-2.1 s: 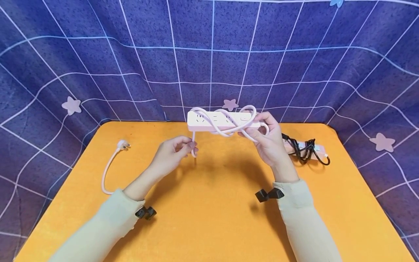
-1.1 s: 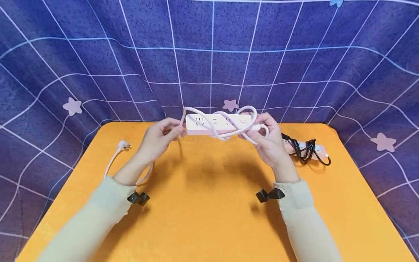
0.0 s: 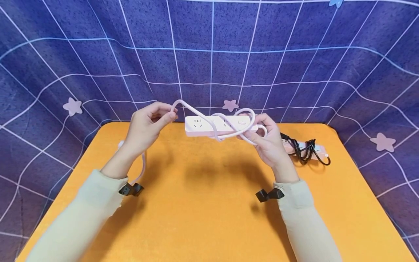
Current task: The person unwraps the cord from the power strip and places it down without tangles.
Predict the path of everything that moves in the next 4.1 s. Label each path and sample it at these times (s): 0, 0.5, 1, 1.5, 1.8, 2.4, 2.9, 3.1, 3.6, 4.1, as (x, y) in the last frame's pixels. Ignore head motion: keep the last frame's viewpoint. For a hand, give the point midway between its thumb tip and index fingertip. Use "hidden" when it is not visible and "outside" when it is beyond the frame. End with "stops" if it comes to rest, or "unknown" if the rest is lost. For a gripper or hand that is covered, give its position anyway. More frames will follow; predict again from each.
left hand: (171, 113) (168, 107) (167, 109) (164, 113) (163, 117) (161, 134) (165, 148) (166, 153) (169, 160) (171, 160)

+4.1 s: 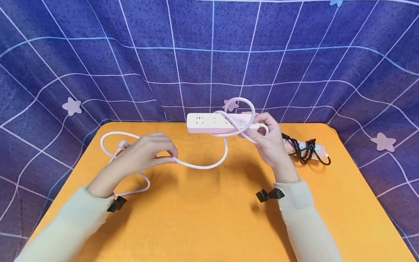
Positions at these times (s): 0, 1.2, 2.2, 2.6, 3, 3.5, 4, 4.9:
left hand: (171, 160) (173, 159) (178, 161) (185, 160) (191, 155) (196, 158) (197, 158) (189, 147)

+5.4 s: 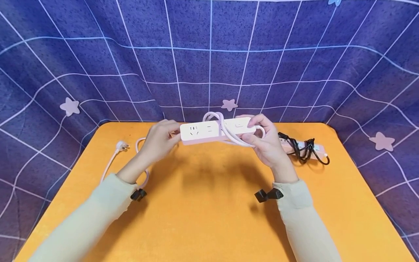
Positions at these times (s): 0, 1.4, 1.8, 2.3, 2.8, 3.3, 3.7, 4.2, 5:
pale pink power strip with cord: (217, 130) (217, 132) (216, 130) (221, 122) (222, 118) (223, 117) (223, 117) (223, 118) (220, 121)
left hand: (181, 132) (172, 97) (164, 88) (159, 92) (157, 111) (161, 135) (159, 146) (155, 159) (159, 160)
right hand: (242, 132) (235, 134) (236, 132) (239, 126) stops

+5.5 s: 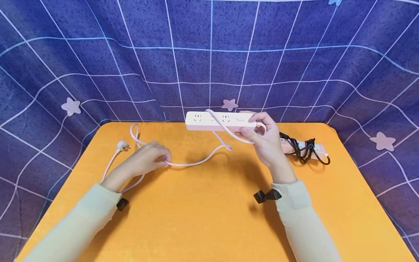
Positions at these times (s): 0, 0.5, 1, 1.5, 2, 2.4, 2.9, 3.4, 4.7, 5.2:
pale pink power strip with cord: (221, 121) (221, 121) (221, 121) (222, 121) (222, 121) (222, 120) (222, 120) (221, 121) (218, 130) (218, 130)
left hand: (164, 164) (169, 160) (194, 160) (213, 151) (222, 145) (223, 152) (215, 157) (208, 166) (186, 134) (178, 114)

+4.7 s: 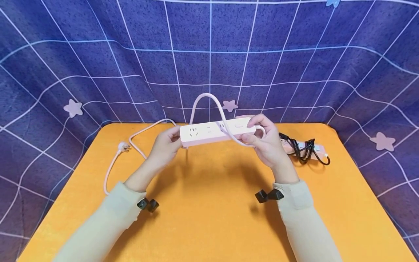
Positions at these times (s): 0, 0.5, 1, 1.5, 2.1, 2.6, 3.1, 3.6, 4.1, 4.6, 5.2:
pale pink power strip with cord: (217, 131) (218, 131) (217, 131) (219, 126) (221, 123) (222, 122) (222, 121) (220, 124) (209, 131) (191, 135) (187, 136)
left hand: (185, 135) (177, 115) (165, 106) (160, 112) (148, 130) (150, 153) (156, 169) (155, 177) (139, 173) (127, 157) (124, 148)
right hand: (241, 132) (239, 132) (237, 133) (238, 129) (238, 128) (239, 126) (240, 126) (237, 129) (223, 139) (201, 140) (195, 138)

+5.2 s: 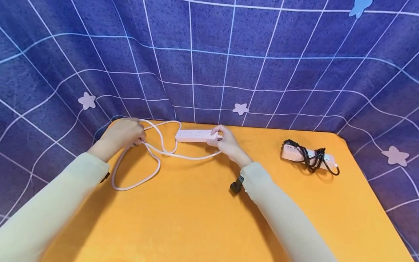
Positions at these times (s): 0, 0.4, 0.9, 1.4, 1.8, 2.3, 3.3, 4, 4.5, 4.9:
pale pink power strip with cord: (197, 135) (198, 135) (197, 134) (188, 132) stops
left hand: (135, 144) (148, 151) (156, 159) (150, 160) (154, 162) (151, 165) (158, 162) (187, 150) (214, 156) (218, 158)
right hand: (205, 139) (207, 135) (206, 133) (197, 132) (198, 132) (203, 132) (239, 123) (309, 130) (324, 145) (324, 154)

